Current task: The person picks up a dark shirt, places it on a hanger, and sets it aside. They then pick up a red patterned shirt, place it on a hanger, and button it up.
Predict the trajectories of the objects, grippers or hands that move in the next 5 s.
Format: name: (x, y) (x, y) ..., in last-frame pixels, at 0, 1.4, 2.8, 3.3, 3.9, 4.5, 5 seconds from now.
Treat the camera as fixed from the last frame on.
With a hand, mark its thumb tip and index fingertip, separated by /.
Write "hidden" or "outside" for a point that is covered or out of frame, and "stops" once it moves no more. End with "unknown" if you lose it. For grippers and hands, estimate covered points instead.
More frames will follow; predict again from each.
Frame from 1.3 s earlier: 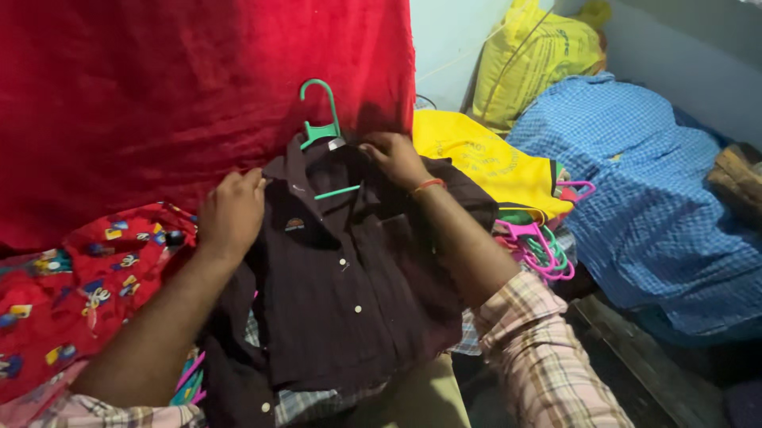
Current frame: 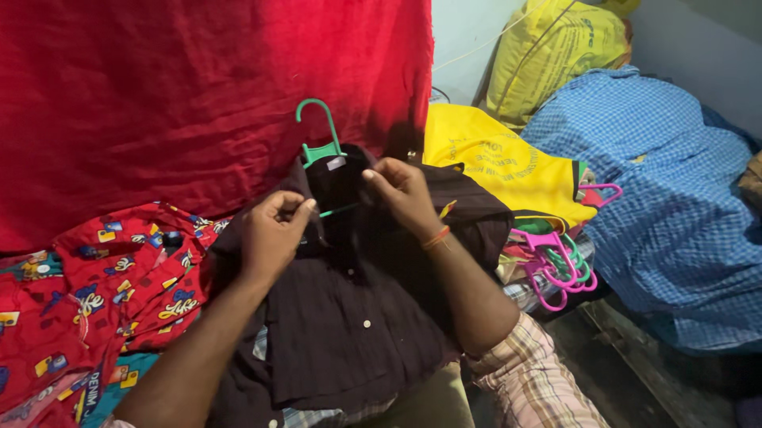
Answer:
dark brown button-up shirt: (351, 297) (356, 294) (644, 156) (541, 141) (534, 100) (496, 167) (459, 175)
small green plastic hanger: (323, 152) (323, 160) hidden hidden (637, 89) (560, 237) (539, 237)
left hand: (309, 203)/(304, 202) (285, 206)/(276, 196) outside unknown
right hand: (366, 177)/(371, 184) (341, 188)/(352, 204) outside (749, 29)/(748, 15) (656, 119)/(646, 118) (596, 208)/(601, 186) (429, 315)/(412, 287)

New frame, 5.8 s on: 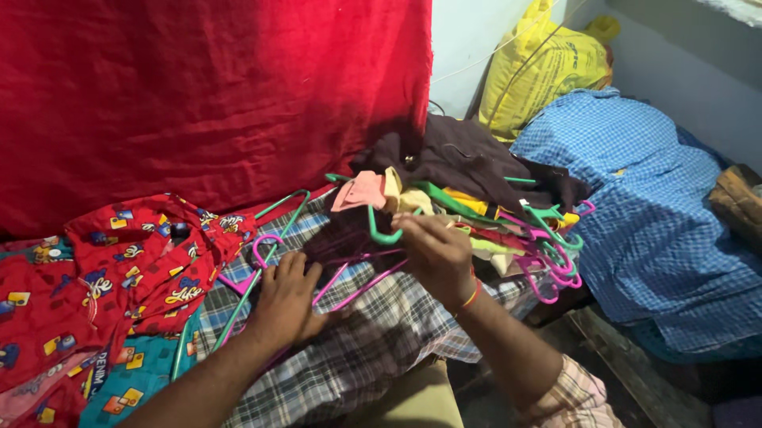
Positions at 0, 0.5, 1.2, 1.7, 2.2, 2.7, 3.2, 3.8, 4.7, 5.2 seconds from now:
large green plastic hanger: (376, 214) (375, 192) (290, 290) (249, 359) stops
red patterned shirt: (119, 279) (119, 279) (107, 284) (95, 276) (129, 273) (232, 266) (267, 239) (255, 270) (303, 250) (313, 244)
left hand: (331, 318)/(316, 264) (344, 301)/(319, 258) (240, 239)/(201, 230) (177, 211)/(163, 211) (243, 232)/(237, 206) (244, 327)/(233, 222) (238, 214)/(199, 197) (208, 202)/(221, 201) (241, 233)/(221, 207) (253, 282)/(224, 237)
right hand: (403, 233)/(398, 223) (449, 212)/(444, 212) (299, 364)/(284, 350) (296, 255)/(293, 241) (275, 308)/(268, 237) (339, 202)/(330, 203) (391, 173)/(378, 180) (347, 187)/(356, 224) (333, 204)/(326, 202) (341, 200)/(317, 209)

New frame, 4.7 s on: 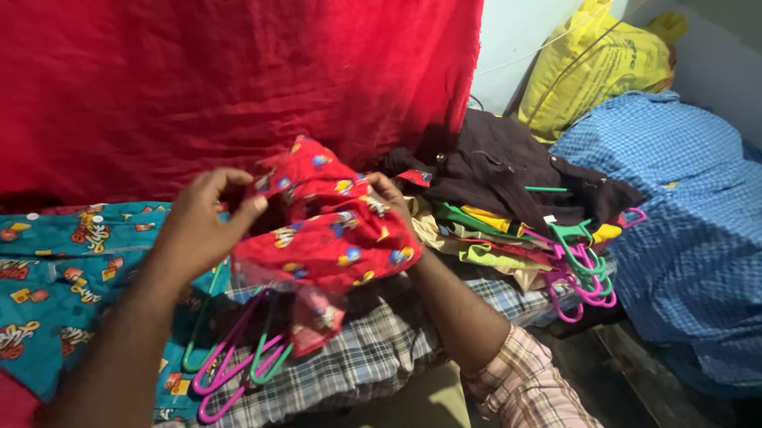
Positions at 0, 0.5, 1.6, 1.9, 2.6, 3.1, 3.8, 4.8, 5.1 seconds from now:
red patterned shirt: (327, 232) (340, 226) (308, 285) (303, 289) (271, 228) (282, 234) (279, 248) stops
left hand: (268, 209)/(250, 181) (274, 259)/(248, 212) (268, 237)/(277, 236) (253, 237)/(270, 224) (136, 212)/(131, 188) (161, 196)/(150, 235) (172, 207)/(104, 183) (279, 239)/(270, 234) (278, 245)/(277, 226)
right hand: (359, 189)/(352, 186) (369, 184)/(343, 192) (369, 265)/(323, 279) (340, 234)/(330, 191) (390, 162)/(385, 167) (412, 153)/(399, 160) (320, 243)/(316, 238) (322, 241)/(321, 237) (302, 273)/(294, 265)

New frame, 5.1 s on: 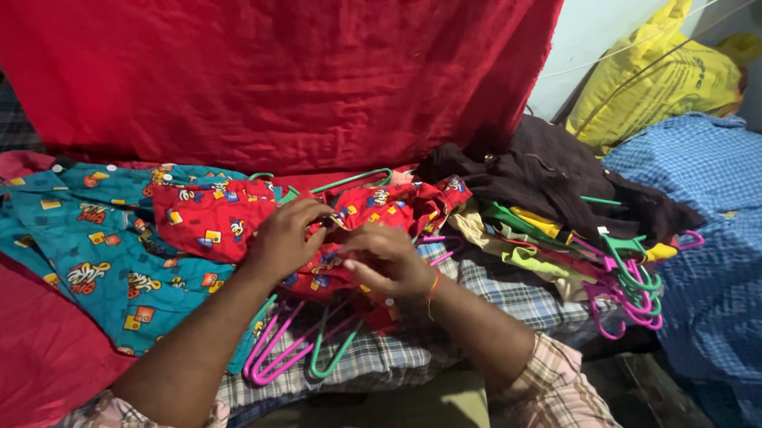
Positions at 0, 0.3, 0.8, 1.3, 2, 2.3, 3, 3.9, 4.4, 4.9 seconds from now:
left hand: (326, 230)/(328, 212) (324, 216)/(323, 208) (338, 224)/(337, 221) (336, 230)/(336, 219) (335, 224)/(329, 218) (338, 224)/(333, 220) (342, 230)/(339, 222) (334, 226)/(330, 220) (320, 204)/(316, 198) (345, 232)/(312, 189)
right hand: (352, 258)/(346, 250) (332, 256)/(330, 246) (335, 236)/(339, 232) (344, 231)/(345, 233) (341, 231)/(345, 230) (338, 235)/(344, 231) (343, 237)/(352, 239) (354, 238)/(347, 232) (345, 241)/(345, 227) (390, 196)/(390, 194)

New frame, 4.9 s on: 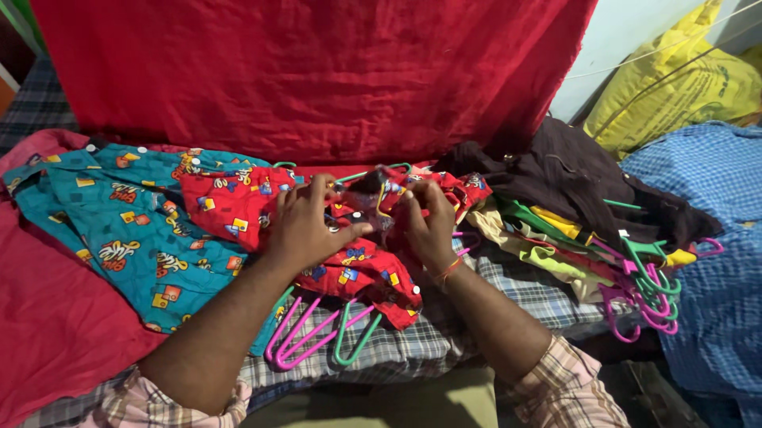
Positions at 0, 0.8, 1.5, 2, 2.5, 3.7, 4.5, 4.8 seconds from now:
red patterned shirt: (345, 232) (343, 203) stops
left hand: (365, 227)/(334, 184) (254, 148)/(253, 136) (350, 216)/(331, 217) (349, 220)/(347, 216) (355, 221)/(348, 218) (356, 213)/(352, 208) (359, 211)/(355, 211) (357, 214)/(357, 218)
right hand: (410, 194)/(410, 192) (443, 172)/(443, 169) (348, 273)/(345, 244) (360, 230)/(368, 215) (373, 216)/(372, 220) (360, 229)/(367, 223) (370, 223)/(372, 216) (360, 231)/(370, 222)

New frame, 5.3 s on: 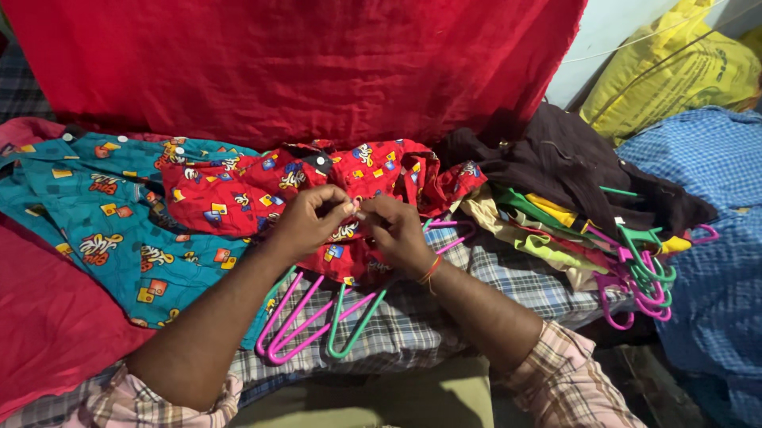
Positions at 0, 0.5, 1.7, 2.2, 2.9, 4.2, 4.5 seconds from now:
red patterned shirt: (337, 193) (342, 194) (339, 198) (338, 202) (320, 212) (330, 204) (331, 204)
left hand: (353, 207)/(354, 211) (354, 213)/(351, 216) (367, 232)/(359, 216) (312, 171)/(299, 199) (307, 174)/(270, 155) (324, 197)/(252, 114) (284, 152)/(254, 123)
right hand: (360, 219)/(359, 215) (370, 225)/(361, 216) (405, 178)/(403, 191) (473, 151)/(463, 158) (363, 195)/(380, 155) (449, 147)/(445, 154) (441, 150)/(438, 155)

